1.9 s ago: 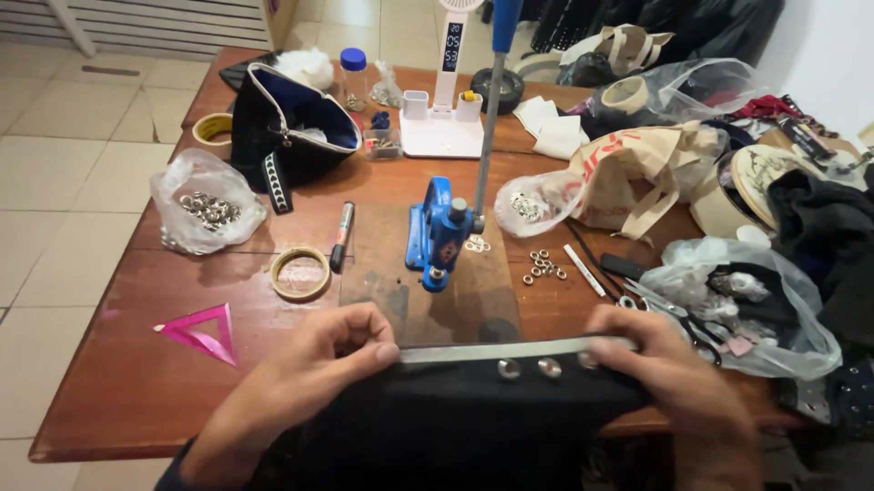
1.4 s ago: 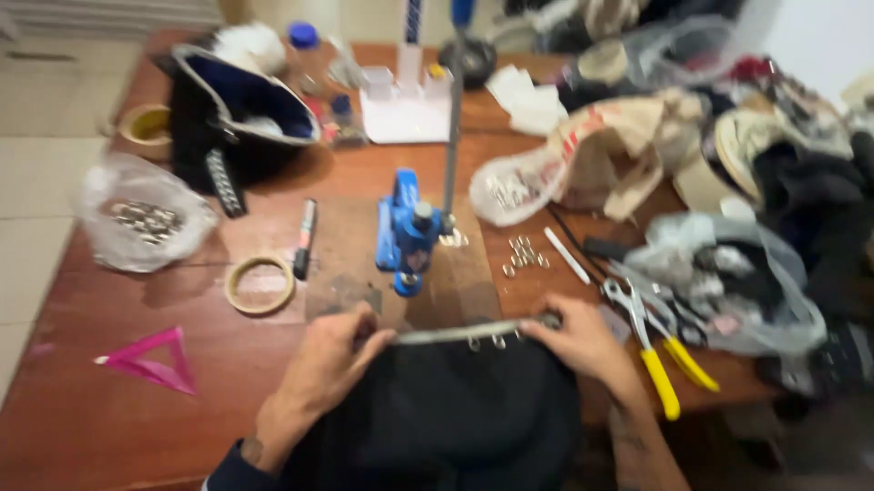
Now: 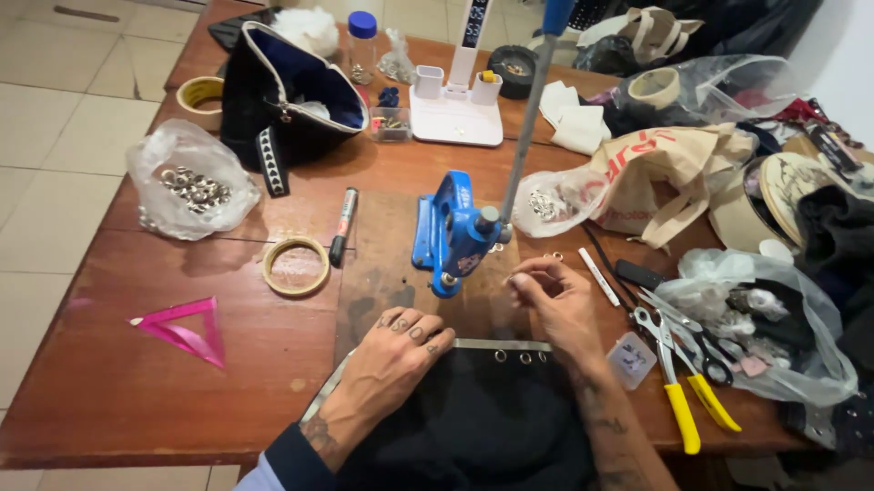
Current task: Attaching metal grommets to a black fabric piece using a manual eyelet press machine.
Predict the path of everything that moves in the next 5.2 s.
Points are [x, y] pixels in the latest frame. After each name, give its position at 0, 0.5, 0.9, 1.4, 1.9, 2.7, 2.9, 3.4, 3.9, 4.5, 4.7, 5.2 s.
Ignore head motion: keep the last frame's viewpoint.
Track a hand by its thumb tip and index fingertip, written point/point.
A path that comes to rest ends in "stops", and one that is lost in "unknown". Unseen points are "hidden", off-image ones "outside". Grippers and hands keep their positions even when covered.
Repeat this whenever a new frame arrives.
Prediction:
black fabric piece with grey trim: [457, 420] [461, 422] [462, 424] [453, 428] [444, 393] [435, 389] [437, 393] [441, 396] [443, 400] [448, 399] stops
press lever with blue grip: [533, 102] [533, 102] [533, 102] [533, 102] [533, 102] [533, 102] [533, 102] [533, 102] [555, 105] [531, 96] stops
silver grommet: [511, 278] [469, 278] [449, 284] [441, 284] hidden hidden hidden hidden hidden hidden hidden hidden
left hand: [440, 347]/[452, 330] [441, 351]/[451, 336] [439, 355]/[451, 340] [438, 352]/[440, 348] [430, 289]/[426, 282] [429, 276]/[438, 245] [448, 294]/[451, 267] [447, 296]/[447, 276] stops
right hand: [521, 277]/[516, 268] [473, 293]/[474, 274] [457, 290]/[457, 279] [479, 357]/[478, 338] [470, 279]/[466, 279] [459, 270]/[464, 270] [451, 271]/[456, 271] [565, 107]/[541, 102] outside [544, 231]/[546, 218] [507, 261]/[521, 256] [512, 254]/[520, 252]

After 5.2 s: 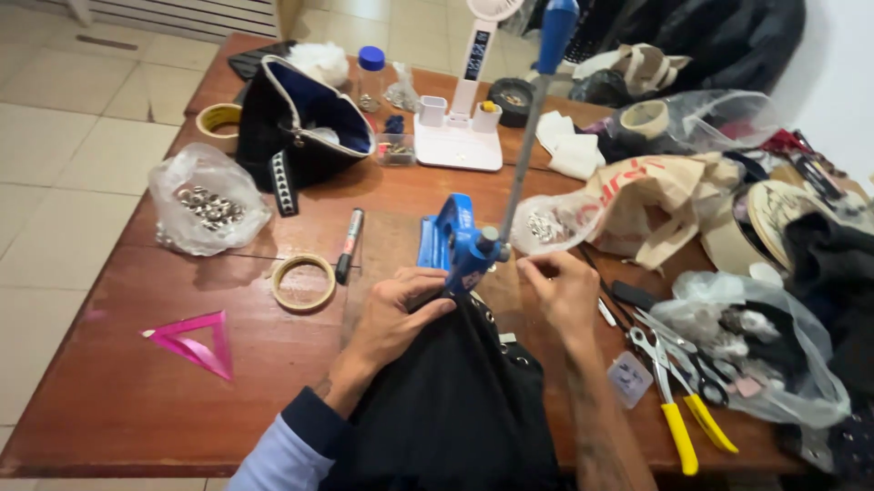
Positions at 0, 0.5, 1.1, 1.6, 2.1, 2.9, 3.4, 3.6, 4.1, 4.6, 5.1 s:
black fabric piece with grey trim: [453, 402] [443, 410] [447, 417] [448, 416] [448, 413] [447, 409] [431, 405] [429, 412] [441, 415] [447, 402] [444, 420]
press lever with blue grip: [533, 120] [533, 120] [533, 120] [533, 120] [533, 120] [558, 125] [521, 344] [541, 370] [556, 324] [532, 136] [532, 136]
silver grommet: hidden hidden [452, 296] [453, 297] [454, 299] [454, 302] hidden hidden hidden [451, 300] [458, 314]
thin metal washer ring: [520, 263] [456, 301] [451, 297] [453, 297] [453, 299] [454, 302] hidden hidden hidden hidden hidden
left hand: [451, 307]/[452, 288] [450, 309]/[451, 289] [453, 314]/[453, 290] [453, 313]/[454, 283] [454, 316]/[457, 286] [447, 317]/[454, 293] [444, 320]/[449, 297] [444, 326]/[452, 304] [443, 325]/[449, 303] [431, 319]/[422, 274] [422, 310]/[419, 315]
right hand: [515, 271]/[522, 269] [462, 301]/[457, 295] [458, 311]/[460, 289] [466, 308]/[466, 289] [465, 313]/[462, 281] outside [532, 471]/[534, 485] [529, 439]/[543, 468] [577, 346]/[571, 372] [497, 251]/[489, 246] [480, 301]/[477, 304]

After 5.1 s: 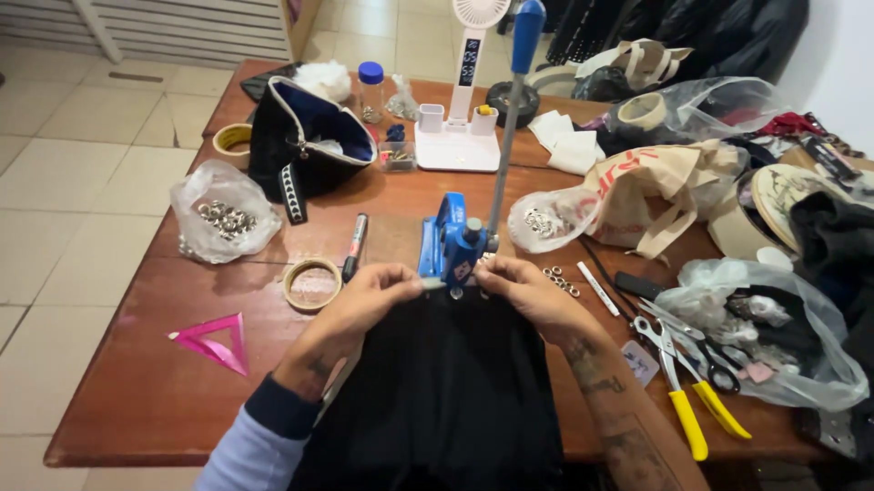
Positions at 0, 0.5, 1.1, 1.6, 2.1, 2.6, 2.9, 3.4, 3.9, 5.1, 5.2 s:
black fabric piece with grey trim: [444, 393] [450, 438] [450, 401] [459, 390] [450, 401] [452, 407] [446, 403] [440, 373] [439, 376] [445, 367] [444, 369]
silver grommet: [456, 292] [528, 388] [490, 336] [488, 331] [485, 336] [488, 339] [477, 336] hidden hidden hidden hidden
silver grommet: hidden [577, 277] [577, 277] [566, 269] [486, 273] [451, 274] [451, 274] hidden hidden hidden hidden
left hand: [420, 289]/[418, 294] [376, 361]/[372, 377] [410, 317]/[397, 313] [419, 317]/[417, 293] [431, 339]/[439, 329] [447, 330]/[439, 316] [437, 325]/[434, 315] [429, 274]/[427, 267] [435, 260]/[429, 253] [452, 283]/[451, 263] [451, 284]/[451, 265]
right hand: [476, 278]/[474, 281] [561, 363]/[558, 369] [524, 329]/[536, 320] [574, 275]/[575, 268] [494, 281]/[490, 265] [457, 300]/[470, 264] [472, 328]/[476, 321] [468, 268]/[464, 269] [462, 265]/[469, 265] [504, 251]/[518, 244] [492, 259]/[516, 250]

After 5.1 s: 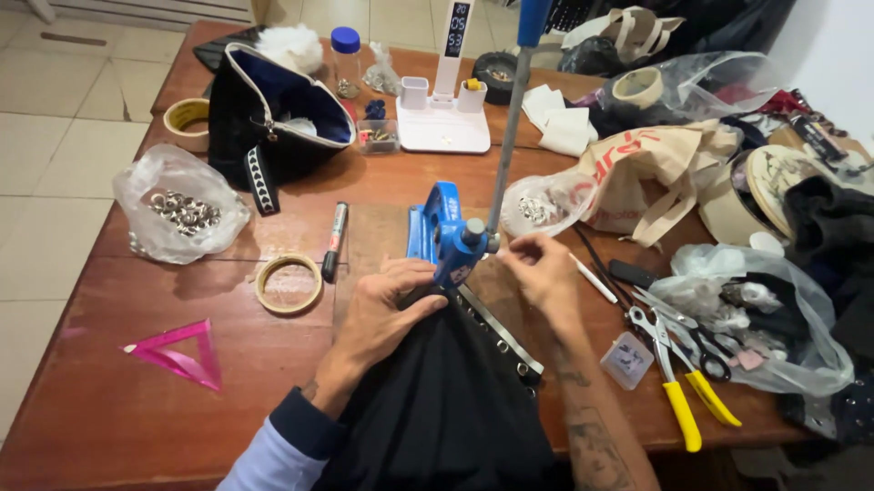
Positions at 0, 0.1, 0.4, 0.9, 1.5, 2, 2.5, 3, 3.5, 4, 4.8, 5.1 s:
black fabric piece with grey trim: [440, 396] [439, 398] [441, 399] [435, 401] [425, 410] [425, 410] [423, 406] [425, 408] [426, 400] stops
thin metal washer ring: hidden [485, 263] [494, 264] [505, 272] [443, 299] [435, 299] hidden hidden hidden hidden hidden [435, 293]
right hand: [496, 257]/[510, 249] [482, 265]/[507, 255] [498, 271]/[518, 266] [501, 286]/[511, 280] [443, 300]/[446, 295] [432, 306]/[439, 294] [435, 304]/[438, 293] [436, 302]/[446, 293] [439, 304]/[454, 298] [444, 307]/[464, 302] [430, 305]/[445, 299] [444, 308]/[450, 278]

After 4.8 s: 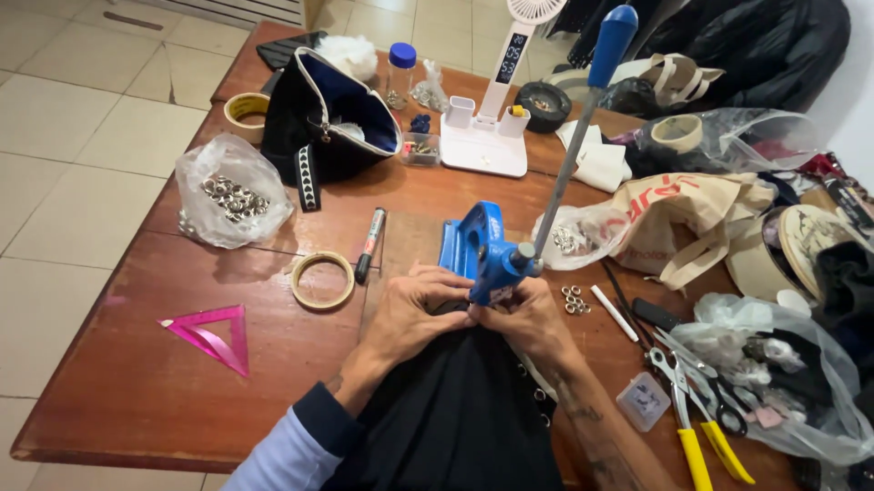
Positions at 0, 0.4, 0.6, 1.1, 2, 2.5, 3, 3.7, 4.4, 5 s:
black fabric piece with grey trim: [453, 412] [453, 413] [456, 408] [456, 411] [440, 410] [456, 417] [460, 408] [441, 474] [471, 434] [483, 423]
press lever with blue grip: [580, 132] [580, 132] [580, 132] [621, 294] [547, 383] [615, 182] [576, 149] stops
silver grommet: hidden [472, 309] [472, 310] [474, 310] [474, 312] [474, 313] [484, 309] [521, 387] [525, 374] [531, 364]
left hand: [474, 327]/[475, 300] [473, 328]/[472, 300] [473, 327]/[472, 300] [470, 328]/[471, 307] [469, 331]/[471, 308] [473, 327]/[471, 302] [447, 310]/[451, 304] [408, 394]/[401, 407] [413, 346]/[396, 341] [440, 366]/[457, 346]
right hand: [466, 320]/[481, 316] [480, 324]/[487, 297] [649, 201]/[562, 169] [839, 252]/[707, 289] [548, 414]/[536, 447] [727, 33]/[687, 83] [515, 308]/[506, 300] [562, 351]/[554, 360] [561, 368]/[564, 366] [592, 311]/[592, 302]

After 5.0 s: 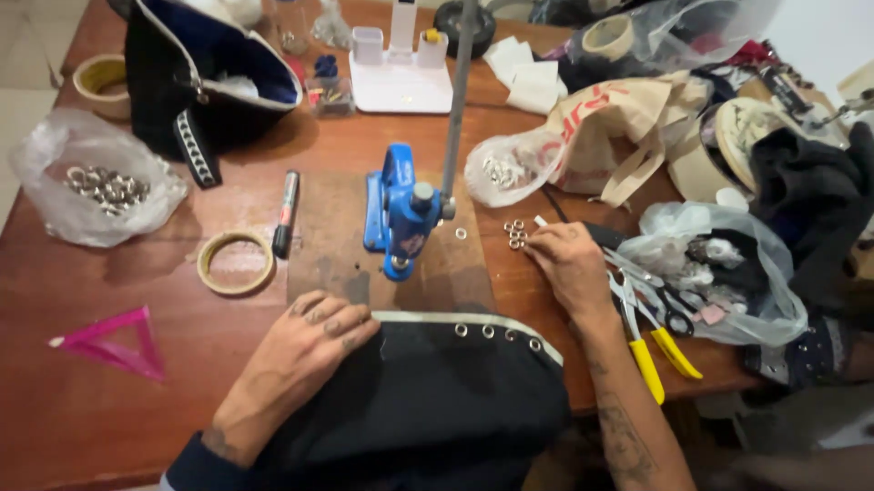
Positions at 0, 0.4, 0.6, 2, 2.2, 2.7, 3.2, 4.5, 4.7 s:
black fabric piece with grey trim: [417, 402] [411, 414] [408, 424] [397, 407] [389, 395] [386, 393] [387, 402] [402, 398] [392, 396]
silver grommet: [462, 329] [453, 342] [454, 350] hidden hidden hidden hidden hidden hidden
silver grommet: [519, 244] [450, 266] [391, 280] hidden hidden hidden hidden hidden hidden
thin metal washer ring: [460, 233] [460, 233] [460, 233] [460, 233] hidden hidden hidden [480, 253] [428, 264]
left hand: [361, 351]/[378, 325] [388, 323]/[376, 324] [387, 331]/[376, 332] [373, 292]/[369, 285] [369, 270]/[364, 264] [372, 266]/[364, 260] [401, 289]/[400, 266] [399, 294]/[391, 269] [402, 295]/[392, 269]
right hand: [529, 255]/[528, 245] [455, 280]/[459, 267] [405, 291]/[409, 277] [407, 285]/[406, 286] [402, 264]/[403, 264] [396, 257]/[404, 256] [401, 255]/[406, 259] [476, 255]/[480, 250] [441, 272]/[431, 267]

